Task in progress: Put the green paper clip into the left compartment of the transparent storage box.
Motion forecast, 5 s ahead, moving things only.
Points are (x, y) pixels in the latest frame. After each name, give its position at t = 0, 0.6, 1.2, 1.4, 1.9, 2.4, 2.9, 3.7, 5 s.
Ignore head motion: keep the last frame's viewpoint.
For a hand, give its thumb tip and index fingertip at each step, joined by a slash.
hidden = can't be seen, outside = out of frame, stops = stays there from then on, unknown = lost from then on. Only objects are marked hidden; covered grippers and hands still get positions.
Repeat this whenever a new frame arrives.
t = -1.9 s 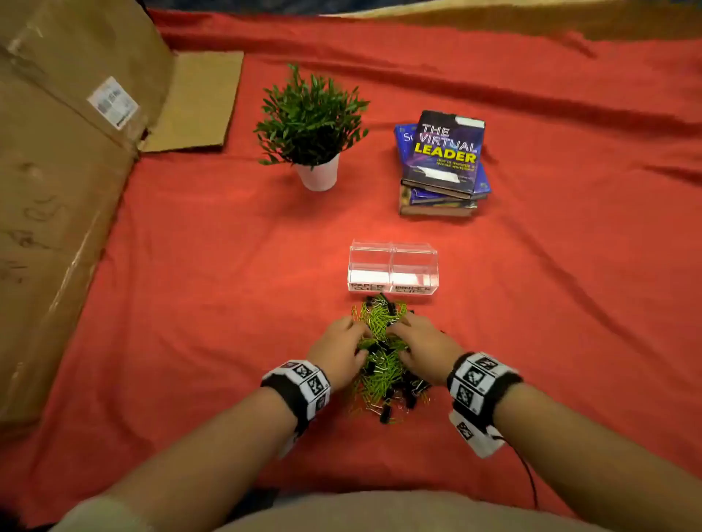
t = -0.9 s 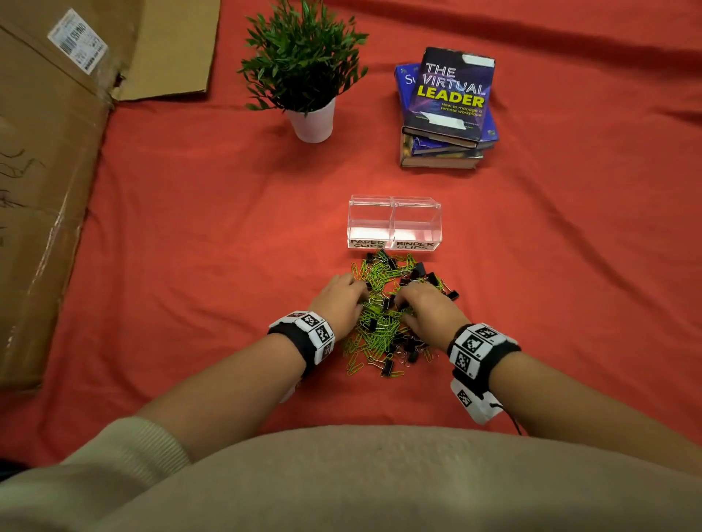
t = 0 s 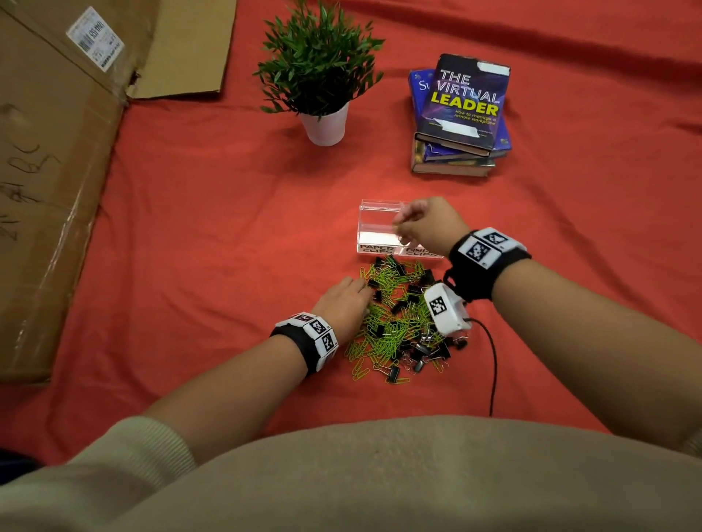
small bunch of green paper clips: hidden (379, 262) (383, 225) (389, 241) hidden hidden hidden hidden hidden
small bunch of green paper clips: hidden hidden (404, 253) (399, 217) (385, 238) (385, 238) (385, 238) hidden hidden
left hand: (369, 305)/(370, 296) (374, 261)/(376, 259) (383, 227)/(388, 219) (372, 255)/(378, 252) (361, 298)/(365, 286) (347, 292)/(345, 288) (352, 303)/(354, 289) (362, 313)/(359, 291) (383, 226)/(384, 226)
right hand: (399, 231)/(398, 229) (395, 288)/(391, 280) (400, 261)/(406, 259) (394, 226)/(399, 223) (383, 289)/(380, 284) (370, 310)/(374, 274) (379, 309)/(382, 302) (378, 229)/(381, 218) (394, 281)/(397, 289)

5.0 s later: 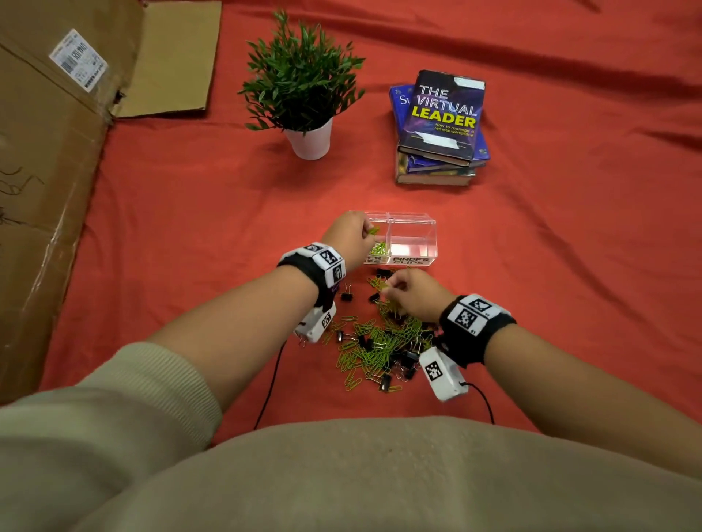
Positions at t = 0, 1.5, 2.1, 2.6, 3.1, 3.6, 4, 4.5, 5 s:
small bunch of green paper clips: hidden hidden hidden hidden hidden (361, 290) (369, 230) hidden hidden
small bunch of green paper clips: hidden hidden hidden hidden hidden hidden (338, 286) (374, 235) hidden
left hand: (370, 236)/(370, 237) (336, 294)/(331, 289) (329, 285)/(331, 282) (321, 313)/(327, 301) (322, 315)/(325, 307) (327, 317)/(327, 305) (339, 287)/(336, 286) (371, 235)/(368, 231) (349, 293)/(351, 288)
right hand: (382, 290)/(386, 298) (373, 296)/(372, 290) (374, 298)/(378, 301) (379, 288)/(368, 275) (357, 330)/(355, 312) (361, 296)/(360, 297) (370, 233)/(364, 225) (397, 305)/(396, 286) (394, 308)/(397, 301)

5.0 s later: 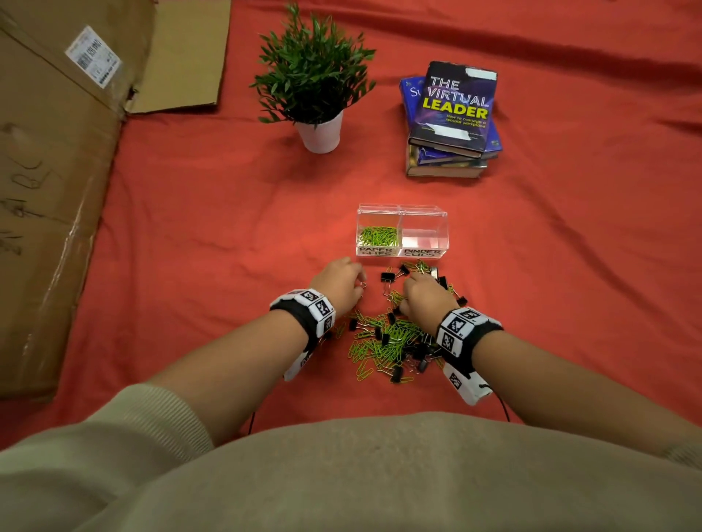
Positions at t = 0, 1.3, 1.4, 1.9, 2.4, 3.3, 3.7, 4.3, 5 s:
small bunch of green paper clips: hidden hidden hidden hidden hidden (397, 281) (409, 299) hidden hidden
small bunch of green paper clips: hidden hidden hidden hidden hidden hidden (341, 316) (359, 313) hidden
left hand: (361, 285)/(363, 279) (365, 269)/(363, 269) (370, 249)/(369, 248) (356, 260)/(361, 257) (346, 333)/(332, 310) (334, 318)/(334, 314) (337, 319)/(340, 316) (358, 302)/(353, 311) (378, 349)/(358, 321)
right hand: (406, 300)/(408, 293) (402, 303)/(398, 288) (398, 304)/(399, 293) (394, 228)/(397, 237) (365, 317)/(369, 312) (396, 284)/(396, 286) (397, 282)/(394, 294) (395, 310)/(396, 304) (391, 351)/(388, 326)

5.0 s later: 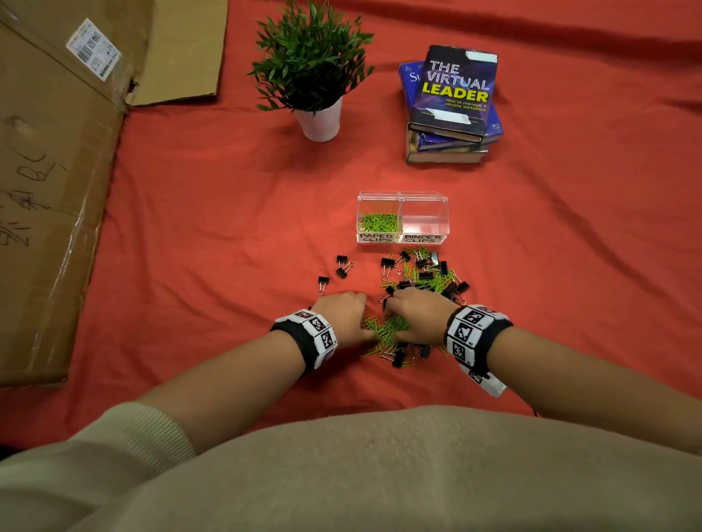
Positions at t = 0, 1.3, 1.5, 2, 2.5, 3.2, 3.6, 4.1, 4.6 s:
small bunch of green paper clips: hidden (365, 286) (373, 247) (393, 221) hidden hidden hidden hidden hidden
small bunch of green paper clips: hidden hidden hidden hidden hidden (391, 288) (403, 300) (389, 313) (376, 326)
left hand: (379, 334)/(359, 307) (363, 290)/(357, 289) (371, 251)/(367, 250) (385, 221)/(384, 213) (364, 302)/(358, 289) (353, 297)/(357, 295) (353, 291)/(361, 290) (372, 352)/(356, 322) (358, 344)/(355, 331)
right hand: (393, 336)/(389, 312) (379, 218)/(375, 214) (402, 214)/(393, 215) (390, 309)/(381, 296) (397, 318)/(390, 313) (395, 295)/(396, 293) (392, 294)/(384, 294) (382, 351)/(378, 314) (383, 331)/(383, 325)

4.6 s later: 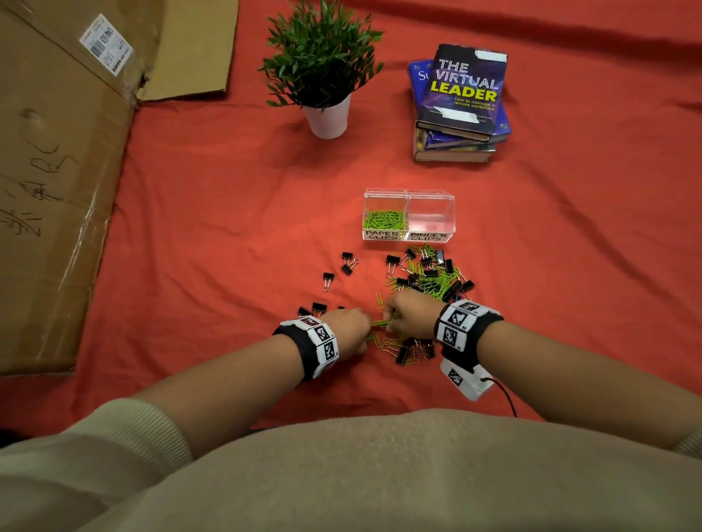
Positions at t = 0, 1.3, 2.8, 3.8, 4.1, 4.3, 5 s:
bunch of green paper clips: hidden hidden (422, 285) (416, 294) (415, 297) (413, 299) (455, 280)
left hand: (362, 340)/(359, 327) (384, 214)/(392, 210) (370, 297)/(382, 297) (372, 331)/(364, 320) (374, 309)/(367, 305) (379, 305)/(378, 300) (399, 321)/(393, 319)
right hand: (387, 327)/(387, 321) (411, 303)/(404, 304) (417, 279)/(414, 284) (406, 324)/(405, 312) (405, 310)/(409, 313) (413, 289)/(412, 298) (440, 263)/(442, 274)

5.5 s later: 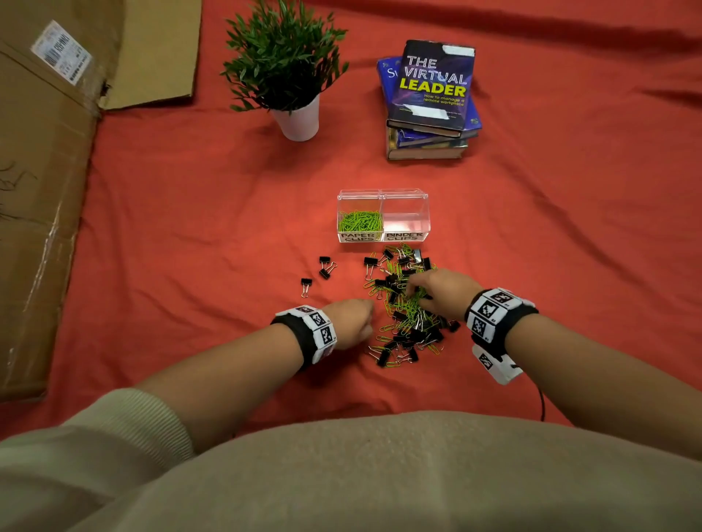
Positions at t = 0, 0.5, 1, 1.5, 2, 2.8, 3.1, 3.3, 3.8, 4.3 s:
bunch of green paper clips: (417, 292) (395, 283) (401, 209) (347, 215) hidden hidden hidden hidden hidden hidden
left hand: (369, 323)/(364, 320) (358, 218)/(364, 214) (368, 263)/(375, 258) (348, 295)/(355, 290) (354, 284)/(348, 275) (349, 290)/(345, 283) (358, 280)/(372, 275) (369, 273)/(376, 279) (378, 289)/(378, 282) (373, 277)/(384, 286)
right hand: (425, 298)/(409, 292) (394, 282)/(396, 289) (394, 197)/(393, 203) (348, 208)/(346, 210) (378, 284)/(379, 280) (405, 266)/(406, 274) (397, 314)/(402, 298) (394, 312)/(399, 295) (401, 292)/(407, 298) (421, 295)/(423, 297)

